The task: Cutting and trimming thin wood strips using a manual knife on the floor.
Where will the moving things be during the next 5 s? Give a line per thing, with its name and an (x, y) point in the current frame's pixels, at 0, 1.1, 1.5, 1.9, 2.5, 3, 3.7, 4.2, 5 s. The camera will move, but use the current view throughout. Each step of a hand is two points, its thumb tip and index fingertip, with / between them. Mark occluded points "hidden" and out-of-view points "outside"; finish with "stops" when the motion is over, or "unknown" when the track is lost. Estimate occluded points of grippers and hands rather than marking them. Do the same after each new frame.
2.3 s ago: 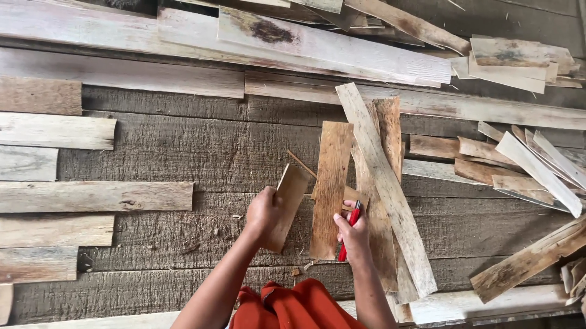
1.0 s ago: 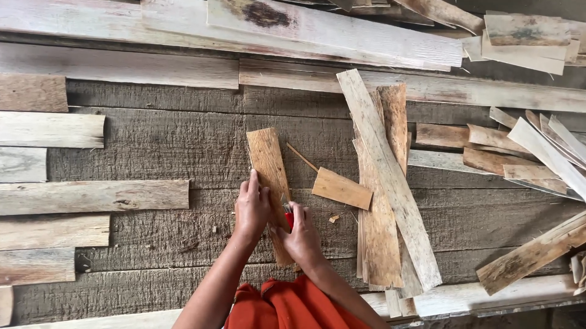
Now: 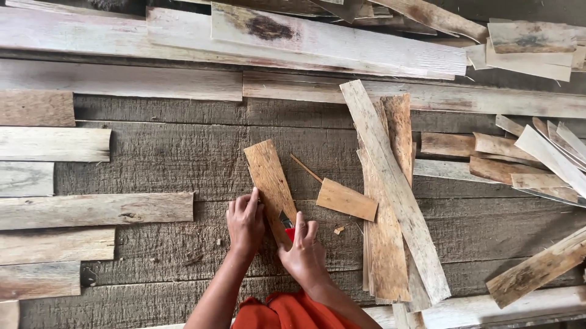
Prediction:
left hand: (259, 205)/(254, 188) (269, 212)/(259, 192) (267, 212)/(260, 193) (266, 211)/(260, 193) (268, 212)/(261, 193) (269, 212)/(262, 192) (265, 224)/(261, 194) (272, 231)/(259, 192) (281, 220)/(257, 188)
right hand: (281, 245)/(302, 213) (282, 247)/(298, 212) (281, 249)/(297, 211) (281, 259)/(295, 213) stops

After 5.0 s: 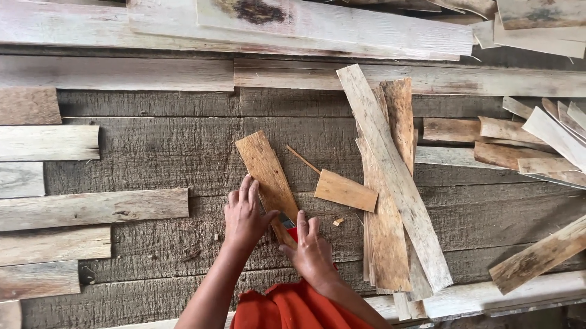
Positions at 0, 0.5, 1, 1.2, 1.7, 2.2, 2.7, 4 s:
red utility knife: (292, 232) (290, 231) (291, 231) (292, 231) (291, 231) (308, 198) (282, 161) (295, 197)
brown speckled wood strip: (272, 193) (272, 194) (273, 193) (273, 193) (272, 193) (278, 201) (281, 209) (279, 201)
left hand: (279, 212)/(253, 180) (277, 214)/(258, 177) (267, 210)/(258, 177) (263, 205)/(250, 174) (264, 204)/(249, 173) (280, 210)/(262, 177) (287, 213)/(268, 168) (286, 214)/(269, 167)
right hand: (281, 247)/(303, 209) (274, 241)/(302, 210) (275, 241)/(303, 211) (274, 242)/(302, 210) (274, 242)/(301, 210) (302, 208)/(309, 185) (280, 167)/(288, 161) (294, 202)/(298, 206)

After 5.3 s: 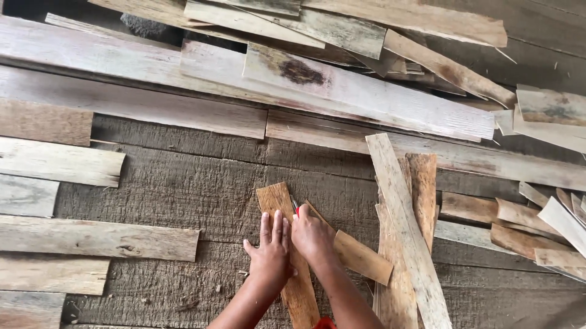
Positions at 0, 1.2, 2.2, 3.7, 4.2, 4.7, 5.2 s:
red utility knife: (297, 211) (320, 302) (294, 255) (335, 287) (324, 269) (346, 305) (344, 251)
brown speckled wood strip: (292, 260) (290, 257) (287, 249) (345, 238) (345, 244) (319, 253) (257, 247)
short wide tan wood piece: hidden hidden hidden (273, 281) (224, 286) (225, 281) (225, 281)
left hand: (298, 273)/(286, 220) (301, 274)/(286, 219) (278, 270)/(271, 231) (268, 278)/(269, 258) (245, 289)/(253, 272) (319, 294)/(302, 262) (256, 281)/(255, 263)
right hand: (297, 216)/(302, 218) (323, 313)/(326, 303) (280, 271)/(304, 252) (314, 281)/(315, 272) (322, 278)/(330, 271) (321, 313)/(326, 298) (344, 256)/(348, 246)

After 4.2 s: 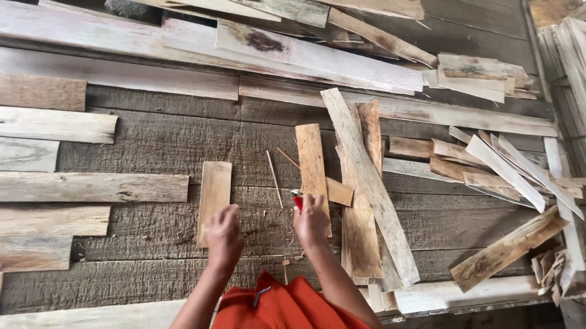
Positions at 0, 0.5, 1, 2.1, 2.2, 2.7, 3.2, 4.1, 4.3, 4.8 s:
red utility knife: (299, 202) (318, 221) (313, 185) (325, 171) (315, 171) (314, 174) (301, 190) (329, 234) (344, 234) (415, 242)
brown speckled wood strip: (313, 178) (314, 187) (252, 191) (242, 174) (242, 175) (240, 170) (242, 169) (326, 217) (377, 218) (514, 266)
small tan wood offcut: (337, 192) (337, 192) (337, 192) (312, 186) (300, 185) (293, 189) (289, 187) (319, 216) (333, 212) (409, 222)
thin brown wood sliver: (288, 159) (288, 159) (288, 159) (288, 159) (288, 159) (293, 161) (273, 168) (316, 194) (331, 190) (413, 204)
thin pale wood sliver: (275, 179) (275, 179) (275, 179) (320, 148) (308, 146) (287, 169) (286, 170) (327, 202) (341, 199) (415, 213)
left hand: (233, 224)/(238, 209) (295, 215)/(280, 198) (242, 212)/(239, 202) (243, 216)/(235, 207) (243, 216)/(236, 207) (244, 216)/(238, 205) (244, 215)/(239, 205) (284, 222)/(276, 207) (302, 222)/(295, 212) (366, 255)/(358, 240)
right hand: (298, 209)/(304, 203) (298, 229)/(302, 220) (314, 189)/(316, 180) (314, 181)/(319, 183) (304, 182)/(309, 183) (313, 178)/(318, 180) (297, 195)/(305, 190) (323, 236)/(335, 229) (337, 237)/(349, 229) (409, 241)/(420, 239)

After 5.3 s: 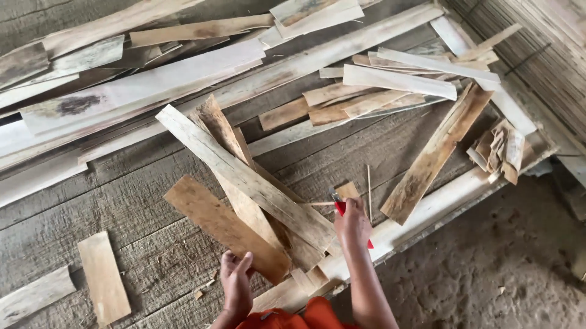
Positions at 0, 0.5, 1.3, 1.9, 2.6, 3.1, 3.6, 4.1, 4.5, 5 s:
red utility knife: (342, 208) (285, 211) (292, 204) (253, 247) (238, 256) (231, 238) (233, 242) (233, 243) (249, 235) (279, 221)
brown speckled wood strip: (228, 229) (176, 240) (79, 295) stops
small tan wood offcut: (349, 197) (352, 213) stops
long pale mottled wood strip: (249, 181) (244, 176) (230, 180) (182, 224) (178, 213) (204, 190) (228, 189) (198, 240) (179, 266) (208, 220)
left hand: (250, 255)/(243, 252) (214, 253)/(203, 243) (240, 250)/(239, 235) (201, 228)/(191, 215) (153, 253)/(152, 227) (209, 280)/(210, 266) (189, 278)/(178, 254) (159, 270)/(152, 265) (126, 279)/(133, 297) (179, 274)/(182, 271)
right hand: (336, 211)/(343, 209) (280, 212)/(287, 204) (281, 211)/(285, 215) (239, 271)/(244, 259) (215, 263)/(227, 249) (208, 235)/(223, 219) (230, 210)/(231, 211) (234, 211)/(233, 221) (246, 200)/(252, 211) (285, 189)/(287, 201)

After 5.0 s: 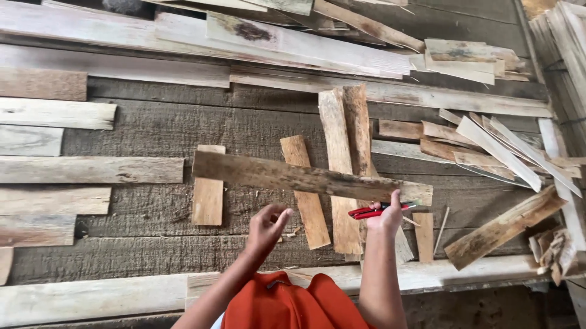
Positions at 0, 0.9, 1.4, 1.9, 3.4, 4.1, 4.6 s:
red utility knife: (375, 211) (345, 207) (332, 203) (325, 205) (301, 208) (289, 209) (315, 198)
brown speckled wood strip: (306, 194) (306, 194) (306, 194) (306, 194) (290, 185) (283, 177) (283, 183)
long pale mottled wood strip: (311, 180) (348, 178) (293, 177) (234, 176) (217, 196) stops
left hand: (293, 212)/(289, 211) (251, 182)/(265, 185) (231, 178)/(241, 183) (227, 177)/(228, 184) (221, 195)/(225, 205) (275, 192)/(274, 173) (280, 200)/(275, 175)
right hand: (399, 188)/(391, 198) (353, 182)/(352, 191) (348, 175)/(342, 185) (332, 179)/(330, 191) (276, 212)/(303, 190) (277, 220)/(300, 191) (317, 203)/(317, 187)

